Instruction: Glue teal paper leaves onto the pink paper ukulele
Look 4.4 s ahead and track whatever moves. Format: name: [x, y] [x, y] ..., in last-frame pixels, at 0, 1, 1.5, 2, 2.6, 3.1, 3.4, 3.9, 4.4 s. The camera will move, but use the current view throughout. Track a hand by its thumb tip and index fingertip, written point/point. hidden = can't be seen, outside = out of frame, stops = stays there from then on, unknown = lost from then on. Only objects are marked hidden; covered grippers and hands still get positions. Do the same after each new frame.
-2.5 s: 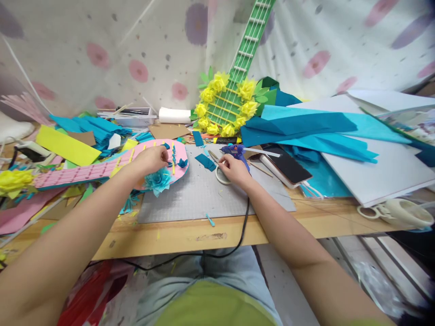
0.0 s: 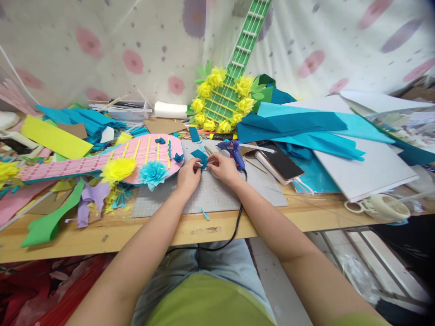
right hand: [209, 165]/[207, 161] [207, 164]/[207, 160] [227, 171]/[229, 168] [226, 154]/[231, 154] [226, 160]/[233, 166] [225, 163]/[233, 166] [225, 163]/[232, 166] [225, 161]/[234, 165] [227, 151]/[231, 152]

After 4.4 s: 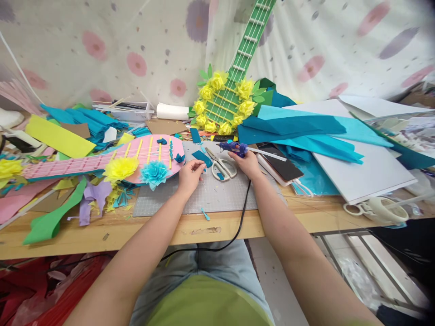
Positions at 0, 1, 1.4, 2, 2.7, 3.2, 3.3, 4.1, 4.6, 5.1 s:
left hand: [205, 164]/[205, 164] [173, 159]/[168, 155] [168, 162]/[167, 161] [170, 165]/[168, 164] [174, 164]/[172, 165] [174, 162]/[169, 166] [175, 162]/[171, 165] [176, 159]/[171, 166] [175, 158]/[172, 163] [175, 144]/[169, 143]
right hand: [228, 152]/[232, 153] [201, 165]/[211, 167] [197, 162]/[202, 163] [206, 159]/[211, 162] [206, 161]/[210, 163] [205, 161]/[209, 163] [205, 161]/[209, 163] [184, 177]/[179, 166] [184, 175]/[180, 165] [197, 165]/[192, 158]

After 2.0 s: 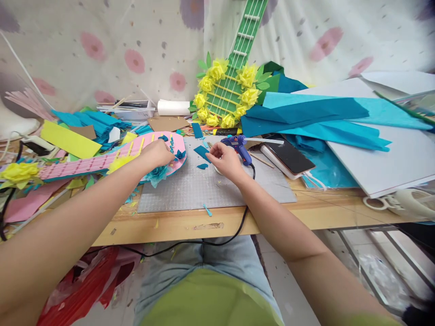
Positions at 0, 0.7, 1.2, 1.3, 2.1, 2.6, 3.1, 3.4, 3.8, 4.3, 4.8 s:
left hand: [171, 162]/[169, 161] [174, 160]/[173, 162] [175, 159]/[170, 163] [176, 159]/[172, 162] [176, 156]/[171, 163] [175, 155]/[173, 160] [174, 141]/[168, 140] [170, 152]/[173, 142] [177, 160]/[176, 144] [177, 159]/[172, 142] unknown
right hand: [207, 154]/[212, 157] [206, 156]/[210, 157] [206, 157]/[210, 158] [205, 156]/[210, 158] [185, 173]/[180, 162] [185, 171]/[181, 161] [198, 161]/[193, 154] [191, 167]/[185, 157] [191, 164]/[184, 157] [184, 157]/[180, 155] [185, 157]/[181, 155]

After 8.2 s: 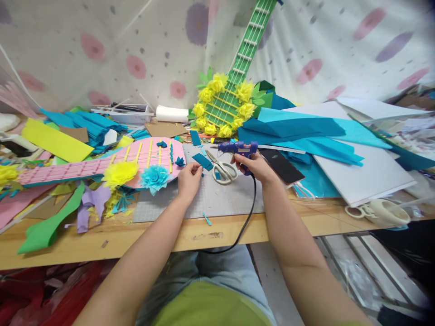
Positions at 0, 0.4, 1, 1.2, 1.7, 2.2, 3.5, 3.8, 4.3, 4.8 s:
blue hot glue gun: [241, 149] [231, 159] [230, 160] [230, 160] [231, 159] [237, 151] stops
small teal paper leaf: [203, 173] [203, 172] [203, 171] [203, 172] [203, 171] [206, 170] [207, 168] [209, 168] [210, 170] [212, 166]
left hand: [201, 168]/[202, 167] [201, 168]/[201, 167] [201, 168]/[201, 168] [201, 168]/[202, 168] [202, 168]/[202, 168] [205, 169]/[207, 169] [208, 173]/[206, 161] [208, 174]/[207, 162] [207, 173]/[204, 162] [210, 171]/[209, 162]
right hand: [233, 155]/[233, 162] [224, 167]/[232, 172] [223, 167]/[232, 172] [223, 167]/[232, 171] [224, 166]/[232, 171] [228, 155]/[232, 160] [214, 170]/[209, 168] [217, 171]/[214, 167] [217, 172]/[212, 163] [215, 164]/[217, 157]

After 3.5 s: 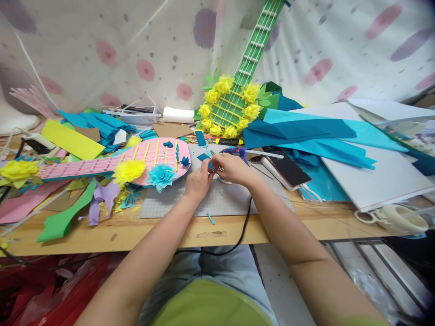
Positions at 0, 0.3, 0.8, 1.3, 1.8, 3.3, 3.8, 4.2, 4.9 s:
pink paper ukulele: [143, 159] [143, 159] [143, 159] [143, 159] [141, 159] [148, 159] [155, 150] [160, 147] [158, 147]
small teal paper leaf: [211, 168] [214, 168] [215, 169] [216, 165] [201, 154] [203, 159] [203, 164] [205, 164] [184, 175]
left hand: [213, 173]/[210, 161] [212, 174]/[212, 162] [211, 172]/[209, 162] [215, 170]/[213, 162] [111, 162]/[116, 144] [140, 141]/[139, 134] [157, 133]/[153, 128] [157, 129]/[161, 125] [158, 160]/[159, 166]
right hand: [218, 169]/[214, 168] [221, 171]/[218, 167] [221, 172]/[216, 163] [219, 164]/[221, 157] [200, 159]/[202, 150] [203, 161]/[208, 154] [204, 166]/[207, 158] [206, 164]/[210, 158] [184, 175]/[188, 169]

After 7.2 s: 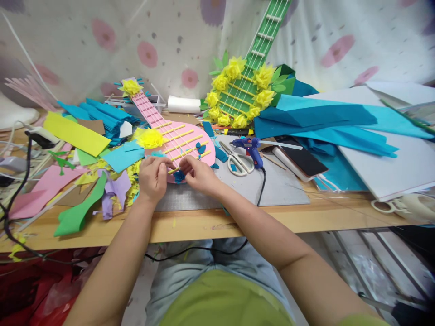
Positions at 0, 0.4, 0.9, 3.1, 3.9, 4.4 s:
pink paper ukulele: [169, 138] [169, 138] [169, 138] [176, 129] stops
small teal paper leaf: [178, 172] [179, 167] [180, 169] [191, 155] hidden hidden
right hand: [189, 176]/[180, 169] [192, 177]/[184, 169] [194, 177]/[186, 170] [216, 130]/[214, 127] [253, 160]/[264, 159] [241, 152]/[245, 153]

